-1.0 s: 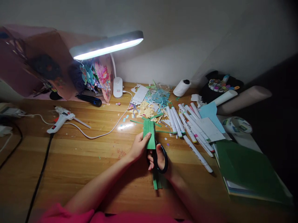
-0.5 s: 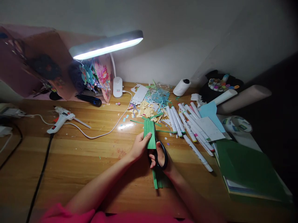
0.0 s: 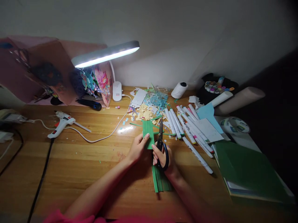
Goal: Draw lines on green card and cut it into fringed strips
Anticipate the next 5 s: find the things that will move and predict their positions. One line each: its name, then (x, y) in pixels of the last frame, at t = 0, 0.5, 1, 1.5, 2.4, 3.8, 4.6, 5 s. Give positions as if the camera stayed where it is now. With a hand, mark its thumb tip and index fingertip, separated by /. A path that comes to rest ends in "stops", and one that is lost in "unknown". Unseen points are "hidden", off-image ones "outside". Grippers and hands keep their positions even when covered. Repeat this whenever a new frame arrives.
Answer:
small lined green card: (148, 134) (136, 120) (143, 123) (143, 124) (145, 125) (145, 133) (148, 136) (149, 136)
black-handled scissors: (161, 146) (152, 159) (153, 157) (153, 156) (154, 156) stops
left hand: (150, 135)/(151, 141) (137, 128)/(136, 135) (143, 131)/(140, 139) (144, 131)/(143, 140) (145, 131)/(142, 140) (147, 132)/(144, 139) (150, 135)/(147, 144) (151, 136)/(148, 144)
right hand: (151, 144)/(154, 151) (160, 157)/(144, 165) (158, 155)/(146, 164) (158, 154)/(146, 163) (156, 153)/(148, 163) (157, 153)/(147, 162) (158, 150)/(148, 160) (158, 149)/(149, 160)

